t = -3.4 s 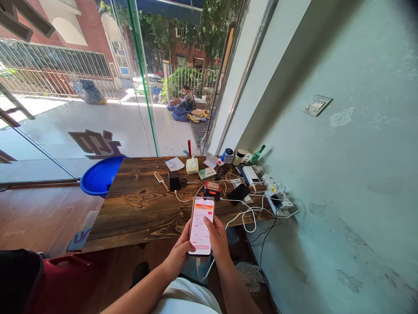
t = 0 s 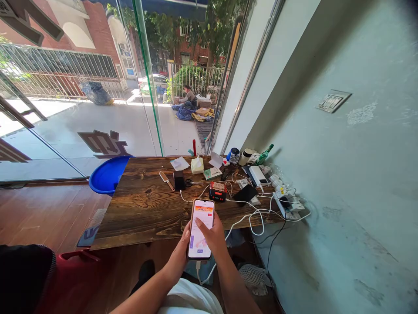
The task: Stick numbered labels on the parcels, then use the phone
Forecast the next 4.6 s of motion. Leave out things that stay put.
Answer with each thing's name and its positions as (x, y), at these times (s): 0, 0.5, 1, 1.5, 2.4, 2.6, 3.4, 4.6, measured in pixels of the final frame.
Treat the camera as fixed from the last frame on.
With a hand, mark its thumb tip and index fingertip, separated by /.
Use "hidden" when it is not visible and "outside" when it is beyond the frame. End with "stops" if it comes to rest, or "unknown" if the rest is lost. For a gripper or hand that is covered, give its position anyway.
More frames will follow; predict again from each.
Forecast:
smartphone with lit screen: (201, 229) (199, 228) (200, 227) (200, 226) (200, 227) (199, 226) (192, 224) (188, 222)
left hand: (188, 228)/(195, 218) (186, 225)/(195, 216) (190, 225)/(195, 216) (188, 225)/(195, 216) (186, 225)/(195, 215) (186, 225)/(195, 215) (179, 222)/(187, 213) (178, 218)/(183, 215)
right hand: (198, 217)/(201, 212) (210, 225)/(204, 217) (208, 222)/(202, 221) (210, 220)/(203, 222) (203, 220)/(200, 218) (203, 221)/(200, 218) (199, 208)/(203, 208) (197, 227)/(209, 216)

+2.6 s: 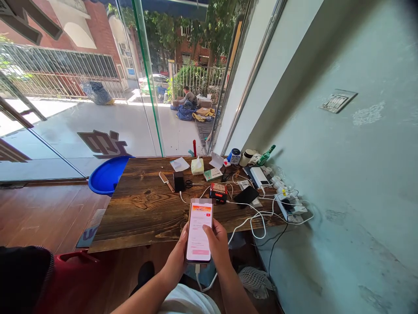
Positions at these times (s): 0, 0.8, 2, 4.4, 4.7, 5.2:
smartphone with lit screen: (199, 230) (192, 227) (188, 225) (186, 224) stops
left hand: (185, 229)/(194, 219) (179, 226)/(186, 216) (177, 221)/(183, 217) (176, 219)/(179, 216) (176, 218)/(180, 215) (177, 218)/(182, 212)
right hand: (203, 224)/(200, 221) (200, 210)/(203, 210) (197, 229)/(209, 218) (193, 235)/(206, 216) (198, 240)/(210, 218) unknown

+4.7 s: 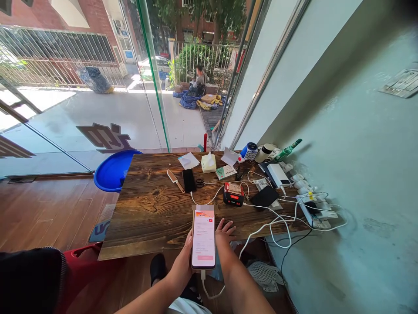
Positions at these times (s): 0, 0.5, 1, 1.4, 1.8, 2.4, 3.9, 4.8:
smartphone with lit screen: (204, 237) (204, 235) (205, 237) (216, 245) (221, 253) (220, 252) (215, 251) (212, 253)
left hand: (192, 233)/(194, 224) (193, 234)/(196, 222) (194, 234)/(196, 224) (201, 243)/(207, 229) (208, 250)/(211, 234) (211, 249)/(212, 235) (203, 250)/(205, 234) (199, 252)/(205, 235)

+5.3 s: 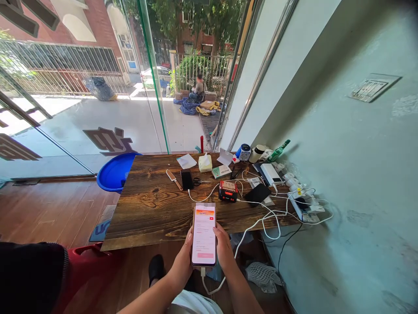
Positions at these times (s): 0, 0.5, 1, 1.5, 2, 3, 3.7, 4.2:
right hand: (212, 226)/(205, 223) (212, 226)/(205, 221) (212, 217)/(207, 221) (212, 223)/(205, 220) (212, 225)/(205, 221) (213, 225)/(205, 222) (209, 228)/(205, 226) (214, 231)/(206, 227)

